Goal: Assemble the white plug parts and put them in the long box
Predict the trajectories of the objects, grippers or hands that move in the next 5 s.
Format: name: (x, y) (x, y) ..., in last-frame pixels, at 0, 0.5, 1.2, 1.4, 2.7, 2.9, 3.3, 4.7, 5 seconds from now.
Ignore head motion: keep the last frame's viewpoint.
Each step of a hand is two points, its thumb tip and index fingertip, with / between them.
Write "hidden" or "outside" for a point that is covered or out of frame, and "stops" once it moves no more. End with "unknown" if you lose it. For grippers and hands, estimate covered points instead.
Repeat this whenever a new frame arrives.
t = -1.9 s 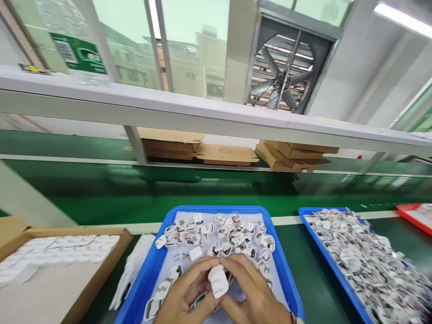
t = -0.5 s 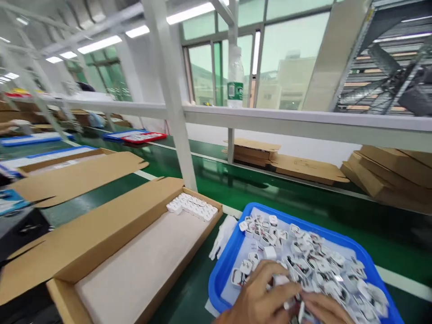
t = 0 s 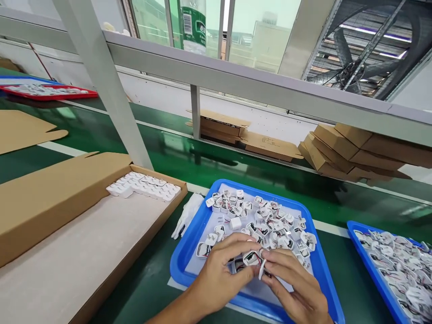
white plug adapter: (255, 261) (252, 254) (262, 257) (263, 258) (267, 261) (268, 259) (267, 261) (124, 197) (127, 193)
left hand: (254, 267)/(263, 250) (253, 255)/(258, 251) (259, 266)/(270, 255) (257, 267)/(272, 260) (263, 270)/(270, 253) (266, 269)/(271, 256) (261, 270)/(267, 261) (134, 197)/(130, 192) (134, 195)/(131, 188)
right hand: (269, 277)/(265, 267) (265, 278)/(257, 265) (265, 269)/(263, 244) (265, 267)/(262, 246) (270, 265)/(268, 241) (270, 267)/(269, 244) (270, 268)/(268, 248) unknown

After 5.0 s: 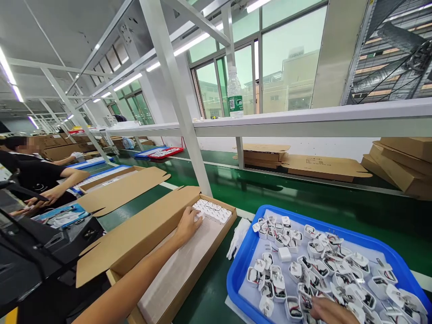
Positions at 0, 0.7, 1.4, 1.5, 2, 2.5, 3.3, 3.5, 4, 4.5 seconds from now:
white plug adapter: (266, 306) (266, 306) (267, 303) (276, 319) (309, 286) (310, 298) (309, 294) (307, 296) (310, 303) (308, 305)
left hand: (203, 216)/(201, 211) (213, 209)/(214, 210) (265, 302)/(267, 285) (272, 303)/(276, 288) (323, 295)/(336, 310) (306, 293)/(318, 294) (302, 292)/(305, 275) (306, 298)/(305, 279) (306, 303)/(316, 286) (307, 307)/(318, 291)

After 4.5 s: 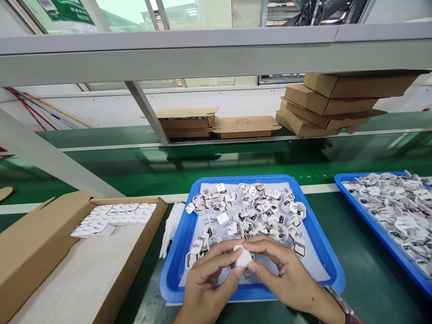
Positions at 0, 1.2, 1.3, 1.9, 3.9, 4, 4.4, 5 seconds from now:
left hand: (238, 269)/(244, 253) (238, 268)/(245, 257) (236, 269)/(243, 258) (233, 256)/(241, 253) (110, 227)/(104, 210) (111, 227)/(107, 209) (152, 251)/(166, 244) (124, 254)/(130, 241)
right hand: (251, 263)/(240, 251) (251, 268)/(243, 240) stops

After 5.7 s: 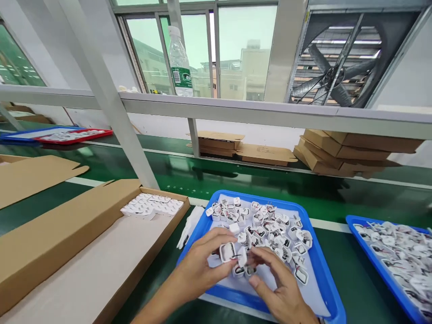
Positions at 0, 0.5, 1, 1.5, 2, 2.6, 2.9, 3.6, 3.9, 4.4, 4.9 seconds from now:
white plug adapter: (230, 253) (243, 248) (242, 254) (243, 254) (241, 254) (244, 253) (245, 255) (247, 257) stops
left hand: (232, 260)/(239, 242) (246, 251)/(244, 244) (236, 250)/(247, 244) (241, 255)/(243, 248) (241, 253)/(241, 251) (243, 259)/(249, 246) (242, 258)/(248, 244) (244, 263)/(251, 255) (244, 260)/(250, 253) (245, 260)/(254, 248) (246, 256)/(252, 248)
right hand: (252, 276)/(250, 252) (256, 257)/(250, 246) (255, 266)/(247, 258) (255, 264)/(250, 254) (253, 270)/(243, 261) (253, 266)/(243, 255) (252, 265)/(250, 241) (253, 264)/(247, 243) (252, 264)/(248, 240) (254, 261)/(253, 237) (254, 260)/(255, 237)

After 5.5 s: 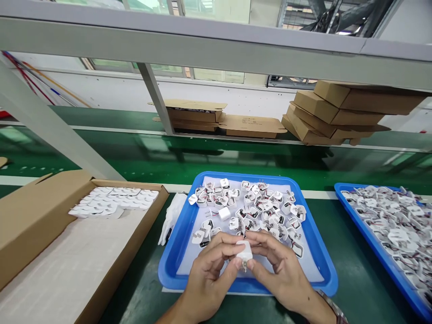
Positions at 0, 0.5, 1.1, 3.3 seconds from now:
left hand: (239, 260)/(247, 251) (238, 262)/(249, 254) (234, 248)/(239, 238) (130, 216)/(126, 191)
right hand: (249, 260)/(245, 236) (251, 257)/(241, 243) (245, 266)/(241, 233) (253, 280)/(241, 260)

